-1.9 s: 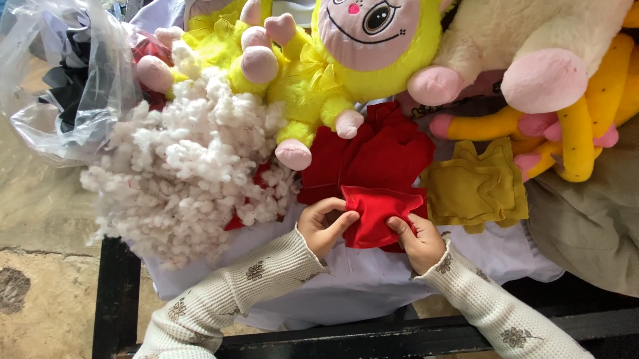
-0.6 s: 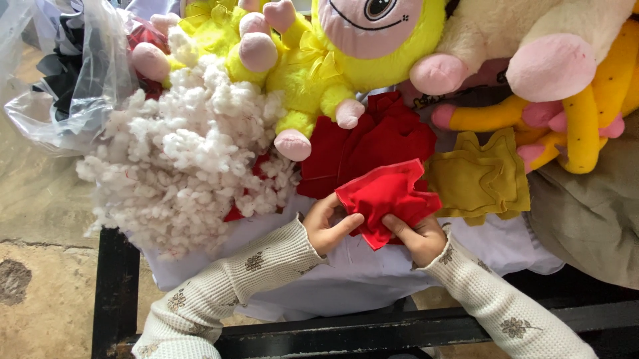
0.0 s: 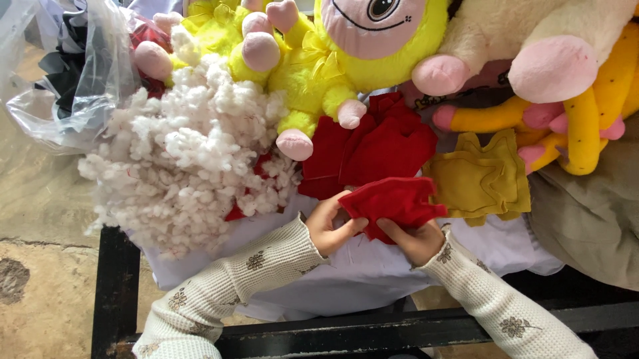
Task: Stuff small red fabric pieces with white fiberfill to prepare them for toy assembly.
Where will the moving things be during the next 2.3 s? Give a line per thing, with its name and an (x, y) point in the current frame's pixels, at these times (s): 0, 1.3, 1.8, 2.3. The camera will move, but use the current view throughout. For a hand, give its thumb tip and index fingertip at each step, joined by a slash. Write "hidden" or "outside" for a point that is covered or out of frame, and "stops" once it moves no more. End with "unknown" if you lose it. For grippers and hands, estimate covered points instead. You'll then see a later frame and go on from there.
stuffed red fabric pouch: (392, 205) (379, 214) (383, 213) (369, 230)
left hand: (372, 216)/(370, 203) (377, 235)/(371, 233) (366, 220)/(367, 232) (360, 235)/(349, 236)
right hand: (375, 226)/(379, 211) (387, 217)/(383, 218) (382, 222)/(384, 217) (373, 239)/(368, 222)

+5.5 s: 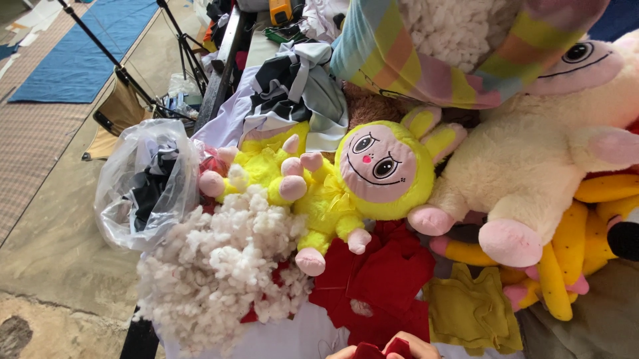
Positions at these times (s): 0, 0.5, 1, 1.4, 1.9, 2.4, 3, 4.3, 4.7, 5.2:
stuffed red fabric pouch: hidden hidden (369, 345) (373, 348) (375, 347) (373, 342) (370, 333) (369, 317) (374, 326) (370, 323)

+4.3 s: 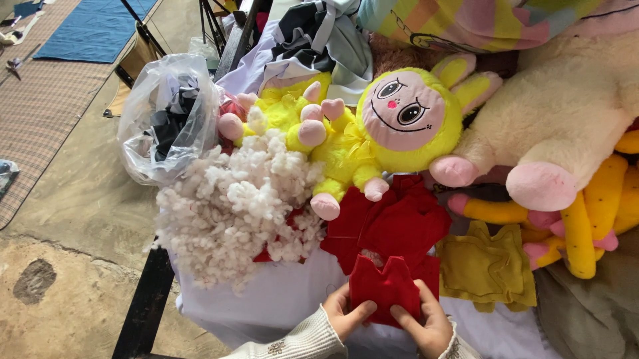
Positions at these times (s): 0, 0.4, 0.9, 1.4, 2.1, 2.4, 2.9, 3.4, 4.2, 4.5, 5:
stuffed red fabric pouch: (383, 290) (386, 298) (382, 295) (394, 300) (604, 266) outside outside (508, 238) (520, 238) stops
red fabric piece: hidden hidden hidden hidden hidden hidden hidden hidden (429, 209) (429, 212) (486, 201)
left hand: (375, 304)/(377, 286) (378, 312)/(383, 300) (381, 315)/(383, 298) (380, 308)/(378, 293) (389, 307)/(399, 300) (385, 313)/(400, 308) (385, 316)/(401, 312) (387, 317)/(402, 312) stops
right hand: (393, 307)/(394, 294) (394, 311)/(385, 304) (394, 309)/(393, 287) (396, 299)/(390, 290) (588, 268)/(619, 249) (612, 330)/outside (564, 342)/outside (494, 277)/(485, 240) (416, 257)/(424, 230) (429, 244)/(427, 234) (491, 231)/(508, 222)

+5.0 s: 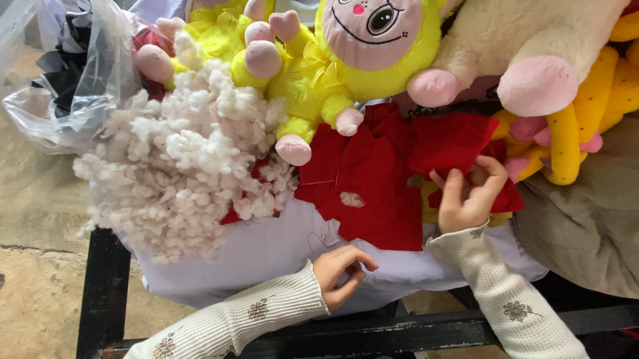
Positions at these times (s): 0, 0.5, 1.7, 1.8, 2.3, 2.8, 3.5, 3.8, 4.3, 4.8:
red fabric piece: (449, 143) (389, 145) (421, 138) (420, 137) (395, 131) (421, 146) stops
red fabric piece: (359, 179) (362, 182) (403, 155) (402, 154) (374, 177) (354, 160) stops
brown fabric piece: hidden hidden hidden hidden hidden hidden (409, 182) (395, 217) (386, 237) (374, 220)
left hand: (361, 271)/(373, 268) (359, 271)/(373, 270) (360, 276)/(374, 276) (360, 276)/(375, 277) (360, 279)/(374, 278) (352, 245)/(367, 242) (344, 229)/(348, 197) (351, 238)/(341, 188) (353, 221)/(354, 219) (350, 222)/(351, 219)
right hand: (453, 173)/(470, 161) (389, 185)/(377, 172) (430, 170)/(438, 160) (430, 170)/(441, 158) (412, 178)/(408, 163) (380, 201)/(389, 194) (460, 170)/(454, 166) (414, 205)/(411, 202) (404, 193)/(390, 188) (391, 207)/(391, 185)

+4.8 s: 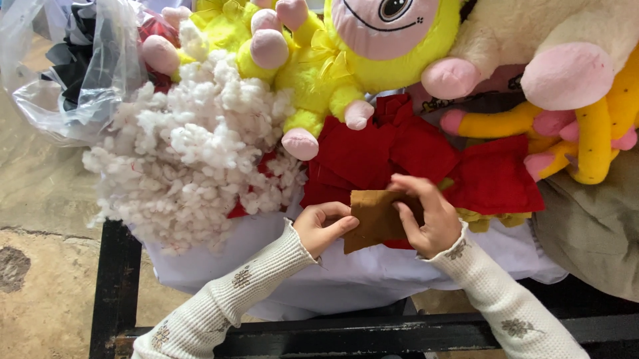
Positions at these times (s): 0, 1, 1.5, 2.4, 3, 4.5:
red fabric piece: (423, 152) (423, 152) (422, 145) (434, 126) (427, 146) (427, 146)
red fabric piece: (355, 153) (355, 153) hidden hidden (384, 208) (350, 188)
flat red fabric cutout: (400, 232) (400, 232) (400, 232) (434, 225) (434, 267) (434, 267)
brown fabric piece: (380, 217) (355, 206) (355, 179) (364, 180) (349, 217) (349, 217)
left hand: (355, 219)/(356, 215) (356, 222)/(355, 212) (343, 208)/(340, 209) (351, 208)/(349, 203) (333, 198)/(345, 178) (322, 187)/(317, 172)
right hand: (398, 204)/(397, 182) (381, 218)/(370, 216) (428, 168)/(441, 163) (455, 171)/(470, 139) (426, 181)/(424, 157) (448, 207)/(462, 152)

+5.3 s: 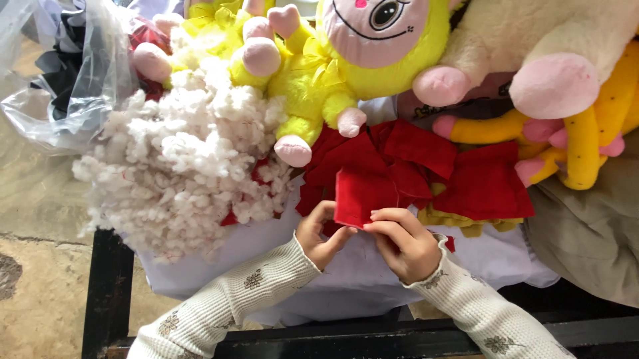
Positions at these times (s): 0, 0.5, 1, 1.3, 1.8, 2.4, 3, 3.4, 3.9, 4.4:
red fabric piece: (364, 195) (367, 191) (378, 194) (374, 191) (351, 208) (377, 187) stops
tuft of white fiberfill: hidden hidden hidden hidden hidden hidden (188, 103) (216, 120) (344, 209) (347, 215)
left hand: (356, 228)/(351, 212) (359, 225)/(358, 219) (361, 223)/(360, 221) (359, 223)/(356, 219) (367, 232)/(361, 226) (255, 126)/(245, 91) (213, 99)/(200, 93) (207, 104)/(221, 104) (349, 201)/(352, 185) (370, 223)/(365, 203)
right hand: (373, 224)/(365, 226) (364, 229)/(364, 218) (379, 218)/(376, 219) (379, 215)/(373, 223) (369, 226)/(371, 211) (401, 195)/(415, 180) (403, 193)/(406, 173) (400, 205)/(407, 179) (370, 229)/(370, 217) (379, 223)/(376, 222)

